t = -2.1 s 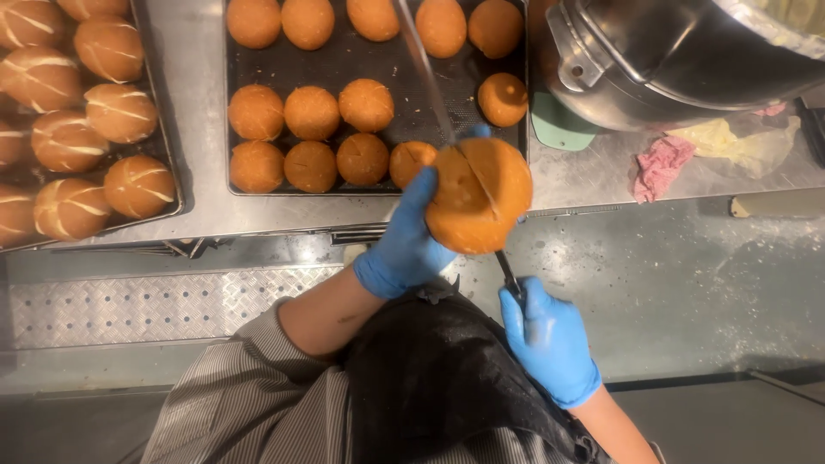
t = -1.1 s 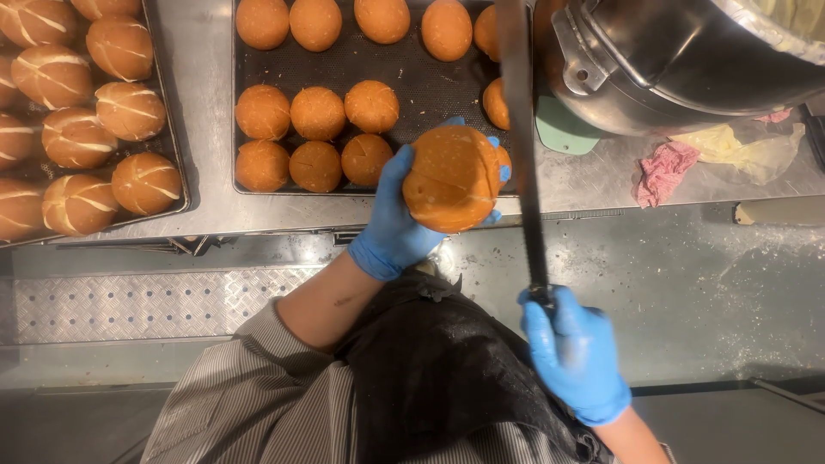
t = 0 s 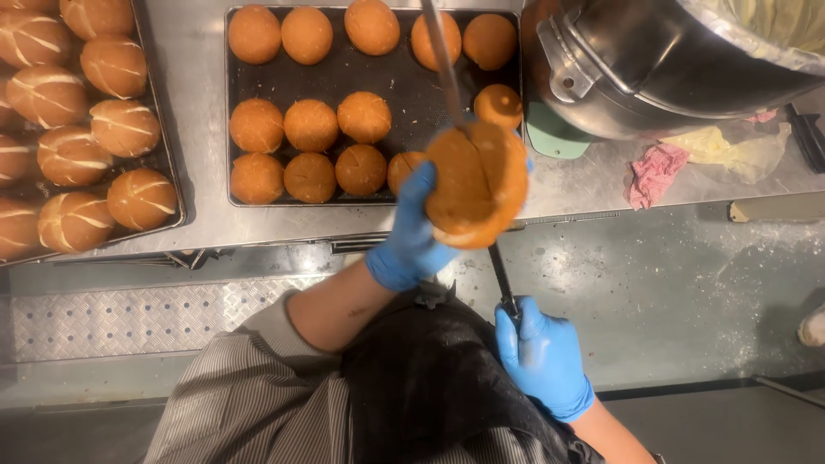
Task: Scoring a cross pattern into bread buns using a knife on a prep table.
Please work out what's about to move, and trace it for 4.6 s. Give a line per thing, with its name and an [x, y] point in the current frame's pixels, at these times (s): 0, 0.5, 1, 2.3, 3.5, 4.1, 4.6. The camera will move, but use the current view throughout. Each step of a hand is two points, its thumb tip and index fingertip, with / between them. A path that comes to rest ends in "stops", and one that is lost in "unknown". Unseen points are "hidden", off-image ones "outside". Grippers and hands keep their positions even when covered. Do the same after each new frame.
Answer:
long serrated knife with black handle: [469, 161] [468, 149] [438, 157] [522, 220] [495, 173] [470, 170] [479, 180]
round golden bread bun: [476, 183] [485, 190] [428, 144] [424, 121] stops
round golden bread bun: [498, 107] [498, 107] [498, 107] [495, 134] [492, 212] [482, 198] [497, 225]
left hand: [425, 165]/[486, 143] [437, 171]/[486, 136] [410, 137]/[407, 111] [506, 136]/[499, 113] [472, 212]/[508, 153] [470, 205]/[506, 174] [479, 254]/[501, 205]
right hand: [501, 307]/[509, 306] [492, 285]/[503, 285] [469, 255]/[477, 258] [517, 328]/[529, 328] [517, 303]/[521, 293] [521, 313]/[527, 310] [522, 312]/[521, 314]

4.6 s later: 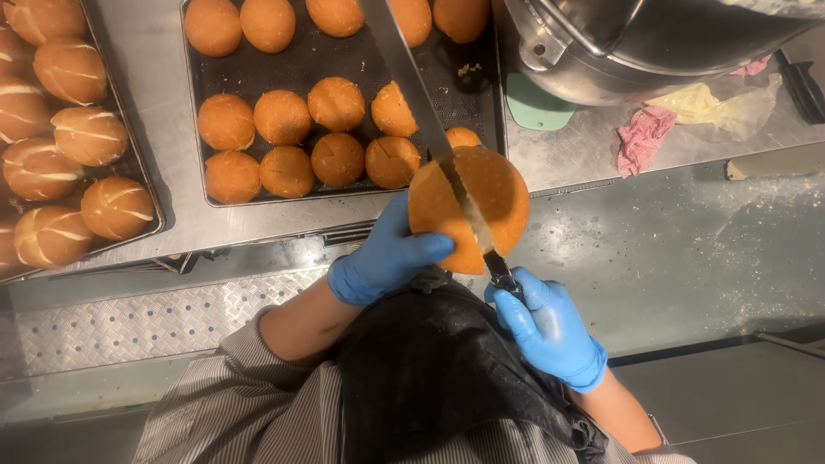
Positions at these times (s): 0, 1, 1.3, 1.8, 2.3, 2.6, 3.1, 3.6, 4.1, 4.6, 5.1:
long serrated knife with black handle: [449, 165] [504, 162] [470, 166] [474, 171] [462, 148] [446, 146] [447, 160] [448, 160] [483, 159] [467, 162] [479, 126]
round golden bread bun: [468, 209] [452, 194] [453, 189] [462, 195] [475, 196] [465, 194] [462, 206] [455, 203] [439, 176] [441, 159] [482, 174]
left hand: [443, 242]/[468, 189] [395, 155]/[465, 148] [406, 159]/[464, 138] [421, 170]/[474, 149] [427, 166]/[481, 150] [417, 168]/[469, 144] [401, 177]/[469, 152] [383, 161]/[471, 145] [394, 159]/[448, 114] [400, 156]/[459, 122] [437, 156]/[494, 130]
right hand: [500, 295]/[499, 296] [521, 294]/[527, 282] [504, 303]/[511, 295] [507, 299]/[515, 295] [497, 280]/[507, 277] [495, 288]/[505, 285] [506, 295]/[513, 292] [537, 284]/[549, 274] [504, 300]/[505, 289] [500, 301]/[504, 295] [493, 282]/[500, 277]

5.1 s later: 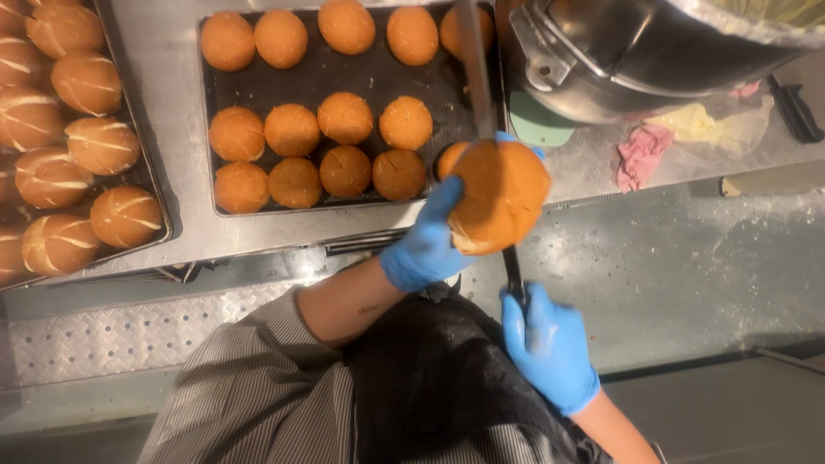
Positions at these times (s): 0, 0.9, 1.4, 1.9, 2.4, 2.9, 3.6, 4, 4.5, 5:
long serrated knife with black handle: [490, 148] [463, 137] [482, 189] [449, 160] [417, 155] [479, 162] [507, 177] [493, 196] [481, 161] [471, 168]
round golden bread bun: [498, 196] [462, 131] [479, 122] [476, 112] stops
round golden bread bun: [227, 43] [227, 43] [227, 43] [227, 43] [232, 41] [335, 128] [486, 194] [486, 210] [508, 233] [495, 224]
left hand: [453, 179]/[506, 153] [442, 138]/[446, 111] [484, 120]/[480, 108] [240, 52]/[218, 55] [237, 41]/[218, 45] [279, 101]/[366, 99] [453, 202]/[504, 162] [449, 210]/[500, 162] [474, 231]/[514, 172] [465, 240]/[480, 193]
right hand: [504, 300]/[510, 295] [483, 240]/[485, 253] [495, 284]/[505, 280] [468, 252]/[475, 253] [446, 253]/[458, 247] [492, 285]/[497, 277] [523, 320]/[529, 310] [518, 334]/[528, 331] [511, 313]/[523, 313] [514, 309]/[515, 313]

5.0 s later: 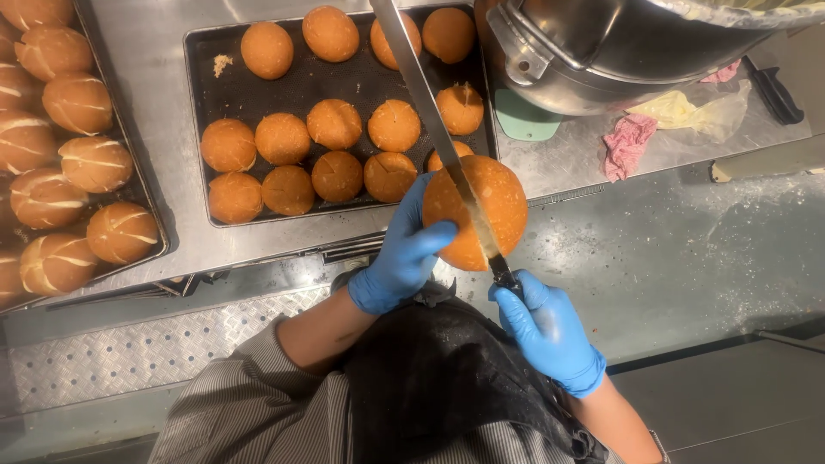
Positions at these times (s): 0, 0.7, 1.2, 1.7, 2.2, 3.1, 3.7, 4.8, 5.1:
long serrated knife with black handle: [451, 161] [435, 166] [462, 173] [475, 173] [473, 168] [421, 170] [507, 163] [499, 163] [478, 157]
round golden bread bun: [474, 211] [472, 200] [458, 207] [470, 206] [474, 200] [449, 210] [435, 193] [502, 195] [486, 187]
left hand: [447, 228]/[460, 183] [421, 184]/[460, 172] [414, 181]/[476, 169] [424, 179]/[491, 169] [422, 187]/[482, 160] [400, 185]/[459, 167] [387, 172]/[444, 143] [448, 170]/[487, 143] [438, 165]/[488, 137]
right hand: [500, 294]/[501, 298] [510, 274]/[525, 265] [519, 284]/[528, 270] [515, 299]/[523, 294] [513, 294]/[524, 292] [500, 296]/[511, 291] [524, 299]/[531, 287] [506, 293]/[517, 291] [502, 302]/[511, 294]

